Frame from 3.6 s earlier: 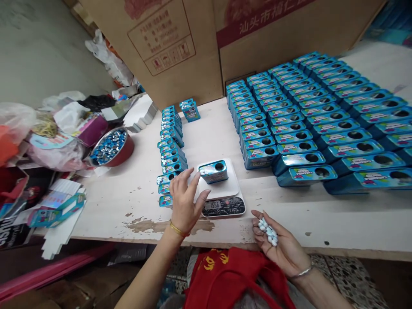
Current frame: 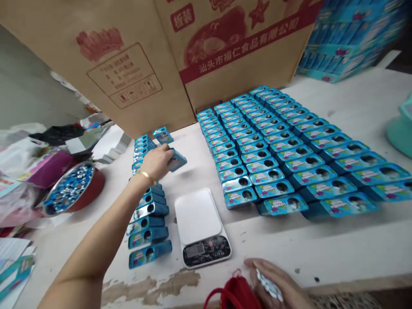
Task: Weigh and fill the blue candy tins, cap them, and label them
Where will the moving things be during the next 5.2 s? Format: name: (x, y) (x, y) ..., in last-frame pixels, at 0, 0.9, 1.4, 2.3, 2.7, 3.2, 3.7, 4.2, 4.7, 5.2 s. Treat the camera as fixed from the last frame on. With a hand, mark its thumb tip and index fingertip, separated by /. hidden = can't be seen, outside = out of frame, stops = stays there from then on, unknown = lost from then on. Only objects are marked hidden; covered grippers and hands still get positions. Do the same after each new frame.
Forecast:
blue candy tin: (176, 160) (198, 214) (198, 214) (205, 219) (203, 224) (194, 216) (193, 217) (193, 217) (193, 217) (192, 213)
handful of pale blue candies: hidden outside outside (226, 244) (231, 248) (241, 252) (254, 283) (266, 302) (251, 288) (261, 278)
left hand: (176, 160)/(173, 161) outside outside (205, 234)/(208, 224) (203, 250)/(214, 246) (193, 224)/(187, 212) (235, 290)/(234, 266) (254, 304)/(253, 296) (231, 288)/(236, 284) (198, 222)/(193, 206)

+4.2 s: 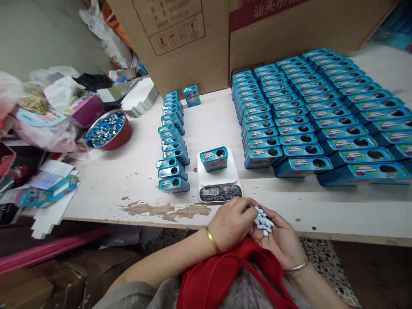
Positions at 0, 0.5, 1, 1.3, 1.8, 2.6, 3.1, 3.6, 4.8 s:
blue candy tin: (214, 159) (214, 159) (215, 154) (249, 158) (266, 164) stops
blue candy tin: (191, 96) (191, 96) (191, 96) (191, 96) (191, 96) (205, 129) (216, 158) stops
handful of pale blue candies: (263, 221) (255, 208) (265, 205) (279, 212) (280, 210) (282, 207) (274, 229) (265, 238) (240, 193)
left hand: (255, 218)/(254, 216) (243, 198)/(247, 198) (221, 157)/(218, 145) (248, 165)/(252, 150) (229, 116)/(225, 99) (207, 126)/(205, 118) (239, 193)/(240, 175) (256, 232)/(257, 229) (233, 173)/(232, 167)
right hand: (259, 211)/(252, 199) (253, 197)/(246, 187) (265, 196)/(258, 187) (279, 202)/(272, 194) unknown

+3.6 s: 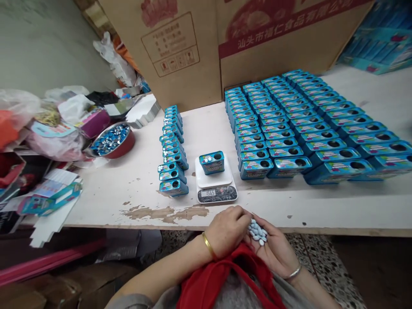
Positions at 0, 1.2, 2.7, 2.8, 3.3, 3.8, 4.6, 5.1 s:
blue candy tin: (212, 162) (212, 162) (215, 156) (219, 158) (299, 171) (295, 175) stops
blue candy tin: (173, 187) (173, 187) (173, 187) (173, 187) (173, 187) (174, 188) (211, 163) (210, 161)
handful of pale blue candies: (257, 232) (233, 190) (254, 216) (260, 217) (280, 225) (255, 223) (258, 220) (253, 220)
left hand: (249, 226)/(250, 224) (224, 170)/(224, 166) (211, 163)/(214, 149) (214, 162)/(220, 152) (290, 180)/(295, 166) (176, 194)/(175, 190) (222, 175)/(222, 161) (247, 220)/(246, 219)
right hand: (249, 217)/(246, 212) (232, 179)/(224, 175) (248, 204)/(244, 204) (255, 204)/(251, 204) (273, 215)/(271, 210) (249, 215)/(246, 209) (254, 209)/(246, 204) (245, 209)/(242, 203)

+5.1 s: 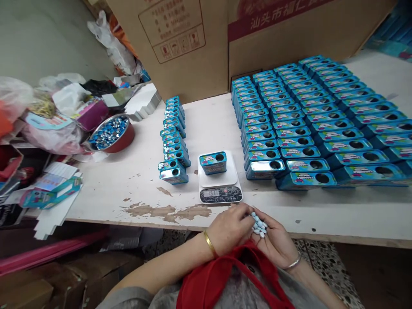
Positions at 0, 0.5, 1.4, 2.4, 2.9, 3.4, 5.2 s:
blue candy tin: (173, 174) (173, 174) (173, 174) (173, 174) (173, 174) (173, 174) (177, 162)
handful of pale blue candies: (259, 225) (253, 211) (253, 200) (253, 213) (261, 213) (266, 215) (268, 214)
left hand: (253, 226)/(251, 223) (244, 210)/(245, 211) (242, 194)/(249, 189) (219, 158)/(220, 160) (205, 150)/(207, 148) (198, 156)/(199, 155) (185, 159)/(184, 151)
right hand: (250, 212)/(248, 206) (246, 199)/(242, 190) (249, 188)/(243, 179) (250, 203)/(243, 193) (258, 203)/(250, 194) (263, 206)/(254, 196) (262, 207)/(255, 200)

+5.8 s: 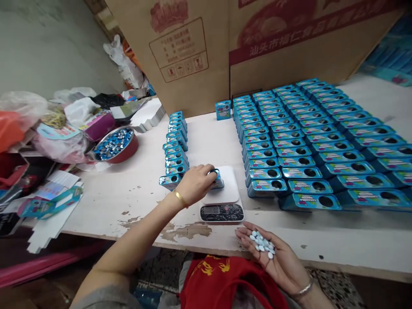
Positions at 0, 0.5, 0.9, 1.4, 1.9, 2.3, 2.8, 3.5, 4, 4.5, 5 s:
blue candy tin: (214, 179) (216, 176) (216, 176) (224, 179) (212, 182) (215, 178) (219, 177) stops
handful of pale blue candies: (263, 244) (267, 239) (265, 233) (239, 200) (235, 198) (243, 203) (259, 225) (258, 232) (250, 224) (243, 207) (263, 225)
left hand: (216, 184)/(213, 182) (199, 174)/(199, 169) (203, 183)/(200, 171) (218, 189)/(229, 184) (209, 191)/(221, 189) (214, 186)/(210, 173) (205, 186)/(196, 169) (220, 217)/(223, 202) (241, 219)/(246, 213) (227, 183)/(230, 178) (196, 168)/(198, 166)
right hand: (255, 231)/(246, 223) (260, 227)/(250, 220) (259, 220)/(249, 214) (240, 187)/(235, 181) (232, 185)/(230, 180) (242, 194)/(238, 188) (258, 216)/(252, 207) (256, 221)/(247, 210) (248, 210)/(241, 197) (243, 196)/(237, 185) (261, 215)/(252, 203)

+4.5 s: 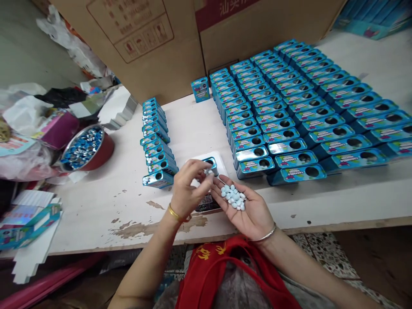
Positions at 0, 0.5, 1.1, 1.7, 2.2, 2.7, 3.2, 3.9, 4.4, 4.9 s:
blue candy tin: (209, 166) (209, 166) (209, 166) (197, 142) (196, 91) (200, 97) stops
blue candy tin: (157, 179) (157, 179) (157, 179) (157, 179) (157, 179) (156, 174) (182, 177) (202, 170) stops
handful of pale blue candies: (233, 197) (255, 209) (265, 220) (258, 218) (260, 222) (262, 227) (265, 231) (268, 230) (262, 225) (258, 223)
left hand: (213, 176)/(215, 170) (175, 167)/(178, 164) (169, 184)/(170, 183) (196, 147)/(198, 136) (196, 95)/(196, 87) (165, 167)/(162, 159) (185, 181)/(181, 180) (173, 170)/(171, 163) (179, 179)/(179, 170) (186, 176)/(191, 170)
right hand: (232, 185)/(224, 175) (252, 199)/(242, 189) (260, 209)/(248, 197) (250, 206)/(243, 197) unknown

